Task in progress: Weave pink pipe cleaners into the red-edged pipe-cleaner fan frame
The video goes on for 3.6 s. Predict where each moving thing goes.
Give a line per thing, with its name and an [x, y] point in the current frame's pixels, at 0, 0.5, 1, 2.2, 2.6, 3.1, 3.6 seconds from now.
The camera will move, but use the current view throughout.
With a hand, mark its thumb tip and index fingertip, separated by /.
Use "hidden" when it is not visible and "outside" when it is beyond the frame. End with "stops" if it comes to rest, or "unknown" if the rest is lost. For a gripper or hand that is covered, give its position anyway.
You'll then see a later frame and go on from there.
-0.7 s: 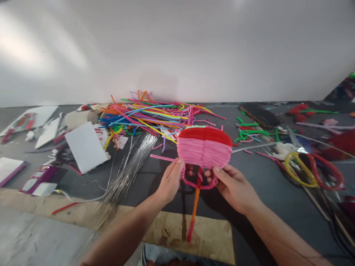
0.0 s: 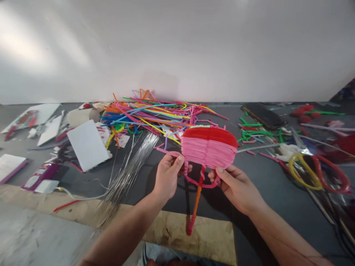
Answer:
pink and red pipe-cleaner fan: [207, 153] [209, 153] [207, 154] [199, 149] [201, 152] [206, 155] [207, 155]
pink pipe cleaner: [170, 153] [175, 154] [183, 162] hidden hidden hidden hidden
left hand: [184, 156]/[182, 159] [184, 157]/[184, 159] [183, 159]/[181, 158] [186, 157]/[187, 160] [189, 160]/[191, 164] [198, 168]/[200, 171] [199, 169]/[198, 170]
right hand: [218, 169]/[215, 172] [218, 169]/[215, 172] [216, 172]/[213, 175] [222, 161]/[214, 165] [209, 175]/[204, 169] [209, 174]/[205, 174] [208, 172]/[206, 171]

